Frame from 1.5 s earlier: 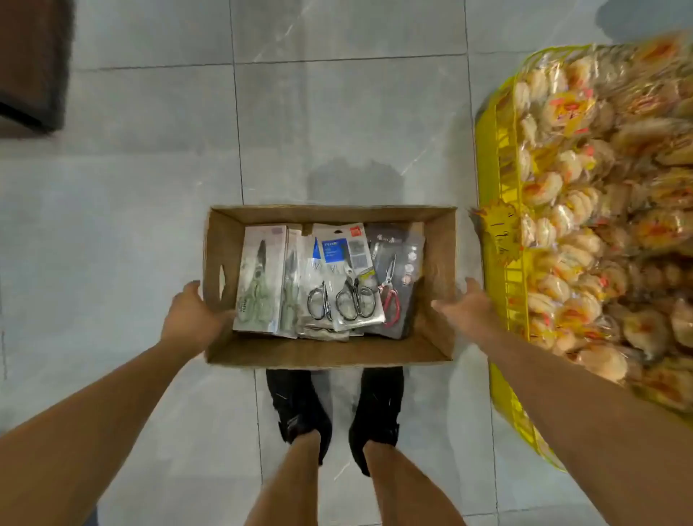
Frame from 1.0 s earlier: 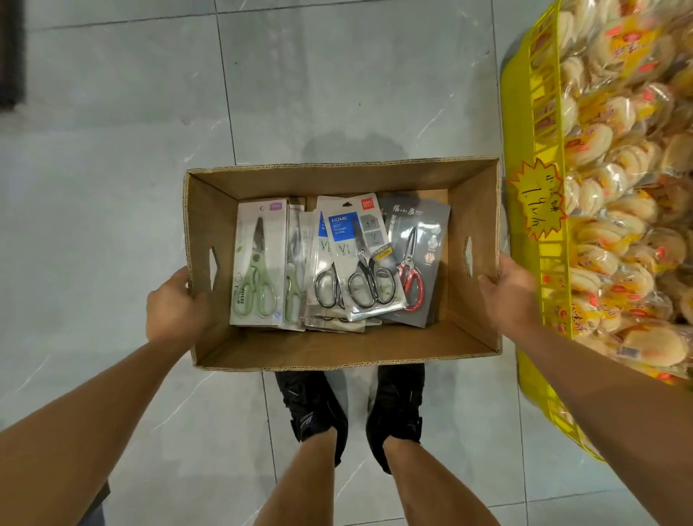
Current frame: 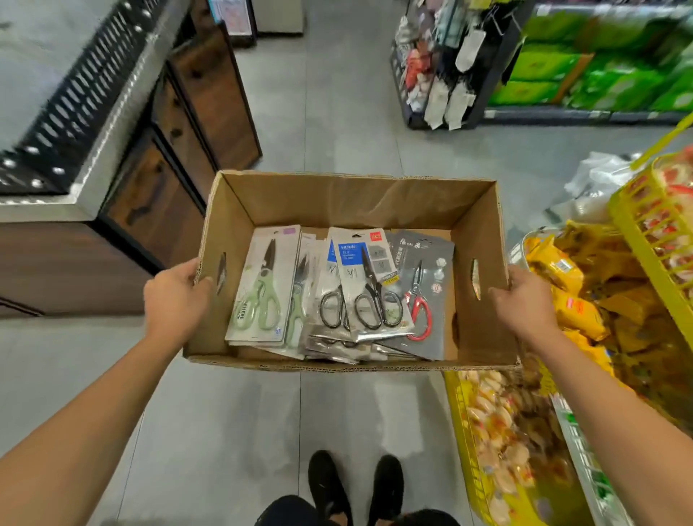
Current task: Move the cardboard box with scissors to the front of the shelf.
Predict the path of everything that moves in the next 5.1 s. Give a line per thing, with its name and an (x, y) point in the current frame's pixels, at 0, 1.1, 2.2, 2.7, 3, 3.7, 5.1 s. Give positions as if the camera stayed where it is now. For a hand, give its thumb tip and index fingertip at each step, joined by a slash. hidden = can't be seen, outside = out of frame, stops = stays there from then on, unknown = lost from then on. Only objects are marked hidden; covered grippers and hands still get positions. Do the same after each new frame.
brown cardboard box: (353, 271) (355, 49) outside outside outside outside outside
left hand: (204, 278)/(214, 267) (241, 35)/(243, 25) outside outside outside outside outside
right hand: (493, 290)/(488, 284) (455, 66)/(449, 64) outside outside outside outside outside

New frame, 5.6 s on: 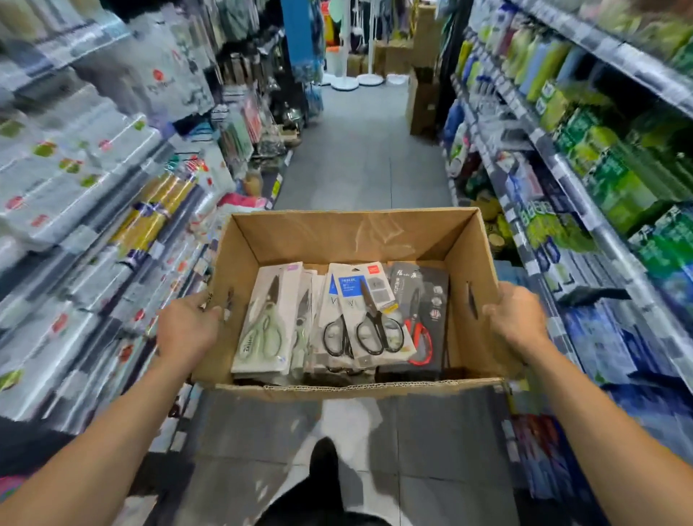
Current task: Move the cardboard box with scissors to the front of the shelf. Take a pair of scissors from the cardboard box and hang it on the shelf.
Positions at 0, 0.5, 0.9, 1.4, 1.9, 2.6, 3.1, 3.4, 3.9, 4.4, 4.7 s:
brown cardboard box: (357, 300) (381, 184) (368, 145) (315, 154) (298, 171) (302, 218) stops
black scissors in white-blue pack: (371, 314) (371, 314) (371, 314) (371, 314) (371, 314) (371, 314) (371, 314) (371, 314) (312, 231) (318, 214) (315, 213)
black scissors in white-blue pack: (331, 319) (331, 319) (331, 319) (331, 319) (331, 319) (331, 319) (331, 319) (331, 319) (331, 319) (307, 239) (308, 237)
left hand: (221, 305)/(209, 293) (292, 177)/(287, 172) (301, 167)/(293, 164) (282, 190)/(273, 189) (287, 205)/(286, 204) (301, 247)/(296, 248) (308, 249)/(297, 253) (311, 232)/(308, 234) (315, 241)/(314, 242) (317, 236)/(308, 249) (319, 235)/(309, 245)
right hand: (488, 307)/(489, 308) (470, 200)/(468, 197) (433, 133)/(430, 131) (349, 125)/(344, 127) (316, 146)/(313, 149) (312, 195)/(310, 196) (315, 197)/(312, 196) (315, 221)/(311, 221) (321, 227)/(315, 223) (322, 214)/(317, 213) (319, 213)/(315, 213)

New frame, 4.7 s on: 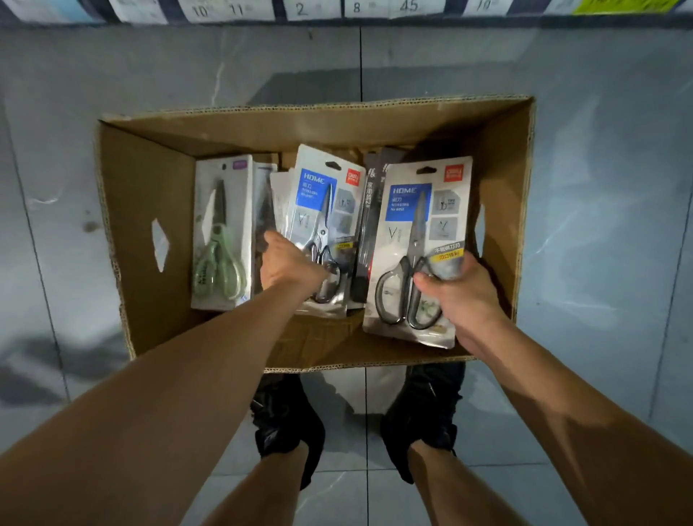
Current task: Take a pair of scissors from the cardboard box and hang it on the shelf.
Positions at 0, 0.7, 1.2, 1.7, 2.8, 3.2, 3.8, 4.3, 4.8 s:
black scissors in white-blue pack: (323, 228) (242, 73) hidden hidden hidden hidden hidden hidden hidden

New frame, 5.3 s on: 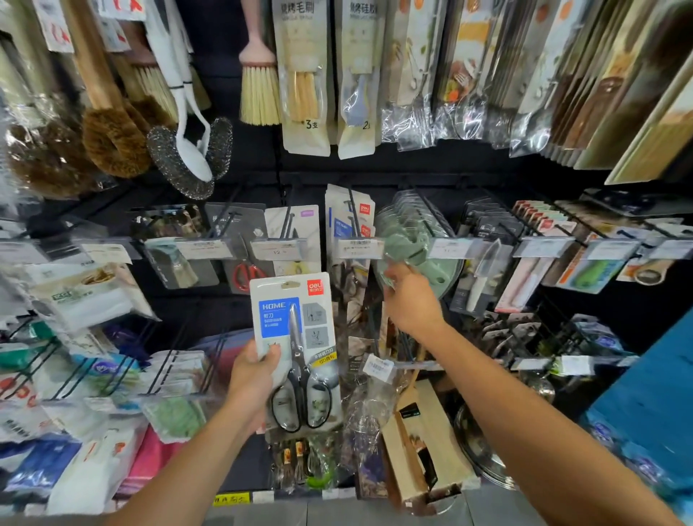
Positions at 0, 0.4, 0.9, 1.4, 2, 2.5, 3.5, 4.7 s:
black scissors in white-blue pack: (297, 354) (326, 345) (351, 316) (356, 308) (357, 309) (359, 312) (354, 296) (349, 270)
left hand: (275, 346)/(282, 335) (301, 328)/(308, 324) (332, 303)/(338, 291) (333, 298)/(338, 288) (334, 296)/(341, 286) (336, 302)/(341, 292) (333, 285)/(338, 275) (324, 301)/(316, 302)
right hand: (390, 288)/(387, 275) (369, 245)/(367, 214) (372, 257)/(351, 226) (377, 246)/(358, 229) (380, 229)/(393, 250) (381, 230)/(385, 242) (376, 228)/(376, 244) (374, 324)/(387, 297)

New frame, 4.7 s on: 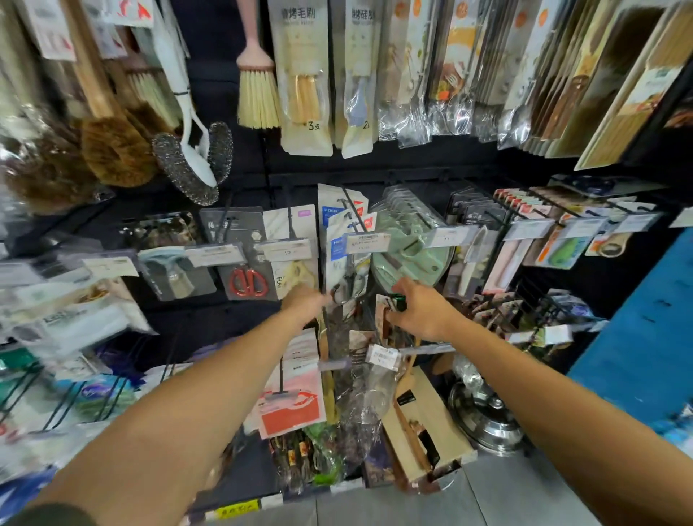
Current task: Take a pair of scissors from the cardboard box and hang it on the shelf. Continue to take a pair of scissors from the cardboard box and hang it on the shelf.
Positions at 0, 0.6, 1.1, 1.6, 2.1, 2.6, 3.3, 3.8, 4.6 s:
left hand: (332, 296)/(323, 298) outside outside outside outside outside outside outside outside
right hand: (386, 313)/(394, 287) outside/(306, 519) outside outside outside outside outside outside outside

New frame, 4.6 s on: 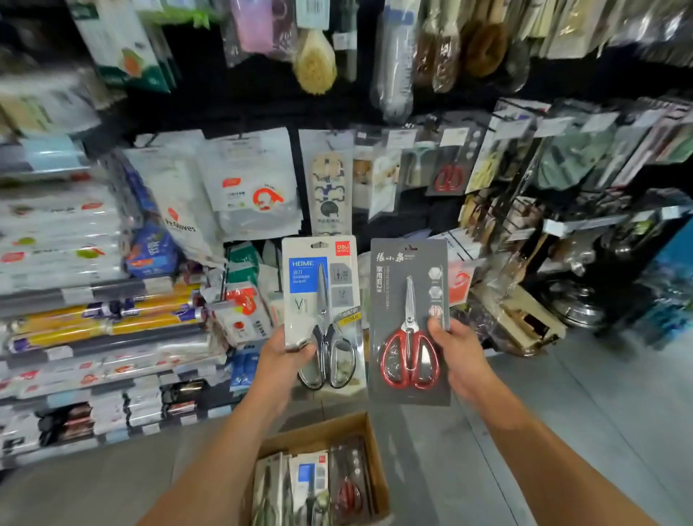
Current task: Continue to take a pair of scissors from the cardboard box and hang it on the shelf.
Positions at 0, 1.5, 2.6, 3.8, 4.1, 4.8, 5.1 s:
black scissors in white-blue pack: (323, 317) (464, 264) (463, 219) (470, 217) (471, 217) (499, 227) (548, 221)
red scissors in gray pack: (409, 321) (551, 258) (503, 189) (485, 173) (468, 167) (465, 158) (465, 158)
left hand: (316, 347)/(309, 321) (456, 256)/(451, 245) (450, 213)/(451, 203) (456, 211)/(457, 202) (452, 211)/(457, 203) (488, 210)/(491, 207) (535, 200)/(542, 198)
right hand: (427, 321)/(419, 321) (567, 243)/(559, 239) (514, 173)/(512, 178) (493, 156)/(500, 161) (485, 154)/(478, 159) (560, 184)/(555, 190) (643, 159)/(638, 155)

